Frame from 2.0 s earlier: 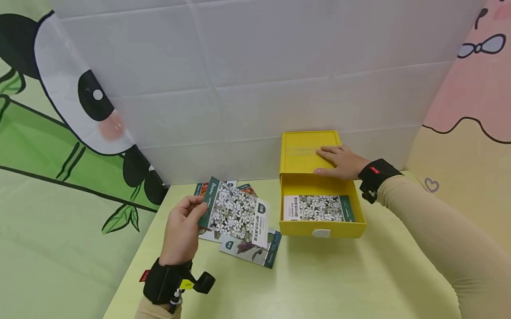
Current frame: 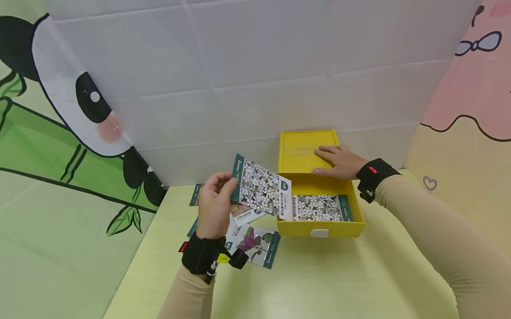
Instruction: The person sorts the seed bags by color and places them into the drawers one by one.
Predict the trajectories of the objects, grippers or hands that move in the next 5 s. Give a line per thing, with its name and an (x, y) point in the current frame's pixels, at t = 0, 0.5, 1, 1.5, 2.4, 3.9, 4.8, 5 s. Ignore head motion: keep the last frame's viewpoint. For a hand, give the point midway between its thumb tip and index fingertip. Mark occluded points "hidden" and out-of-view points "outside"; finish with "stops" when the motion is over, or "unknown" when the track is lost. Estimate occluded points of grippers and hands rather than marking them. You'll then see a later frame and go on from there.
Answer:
white flower seed bag: (262, 187) (272, 192) (288, 196) (298, 199) (311, 202) stops
left hand: (228, 177) (244, 183) (255, 186) (263, 193) (274, 201) (304, 244) (316, 233) (316, 232)

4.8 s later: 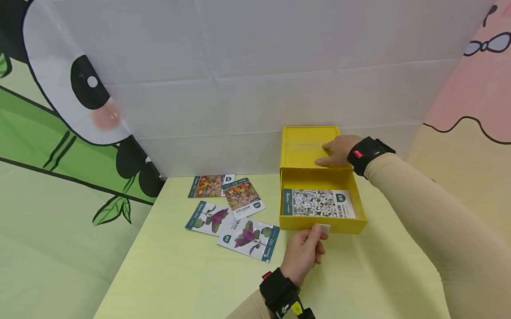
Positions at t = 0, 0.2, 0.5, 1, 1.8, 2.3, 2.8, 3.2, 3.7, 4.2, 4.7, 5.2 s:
yellow drawer with white tab: (322, 208) (322, 208) (322, 205) (320, 199) (318, 188) (316, 183) (315, 182) stops
yellow drawer with white tab: hidden hidden hidden hidden hidden (325, 196) (325, 196) (325, 196) (325, 196) (325, 196) (325, 196) (314, 196)
left hand: (316, 231) (316, 229) (316, 226) (313, 216) (312, 196) (310, 188) (310, 184) (309, 183) (309, 182) (309, 182) (311, 197) (309, 200)
right hand: (312, 155) (312, 155) (313, 154) (313, 155) (312, 155) (310, 154) (309, 158) (313, 167) (317, 169) (317, 168) (307, 158) (305, 145)

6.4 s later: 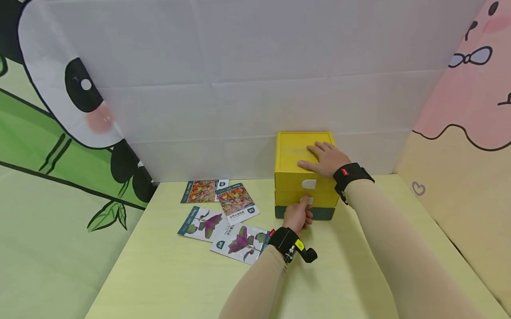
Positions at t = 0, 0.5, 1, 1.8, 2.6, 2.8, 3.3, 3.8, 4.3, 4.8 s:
yellow drawer with white tab: (307, 200) (307, 200) (306, 200) (310, 208) (312, 213) (312, 214) (310, 218) stops
left hand: (302, 201) (302, 201) (303, 203) (305, 216) (308, 226) (307, 229) (306, 237) (308, 244) (308, 248) (308, 249)

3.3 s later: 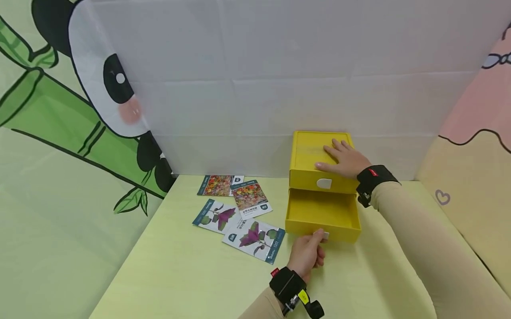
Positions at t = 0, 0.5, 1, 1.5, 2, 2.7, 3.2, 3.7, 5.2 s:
left hand: (317, 235) (318, 242) (318, 246) (318, 248) (287, 250) (233, 225) (230, 229) (227, 236) unknown

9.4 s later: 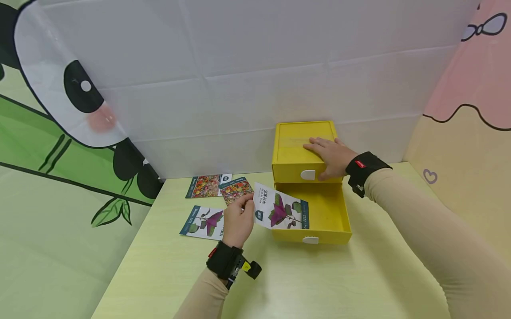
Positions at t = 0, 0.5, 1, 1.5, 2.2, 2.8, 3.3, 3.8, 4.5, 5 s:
purple flower seed bag: (281, 209) (289, 211) (298, 212) (304, 213) (311, 216) stops
purple flower seed bag: (206, 222) (206, 222) (206, 222) (206, 222) (206, 222) (206, 222) (209, 225) (210, 225) (210, 231) (218, 238)
left hand: (247, 196) (253, 200) (262, 205) (268, 207) (268, 209) (221, 209) (190, 216) (194, 222) (195, 227) (201, 232)

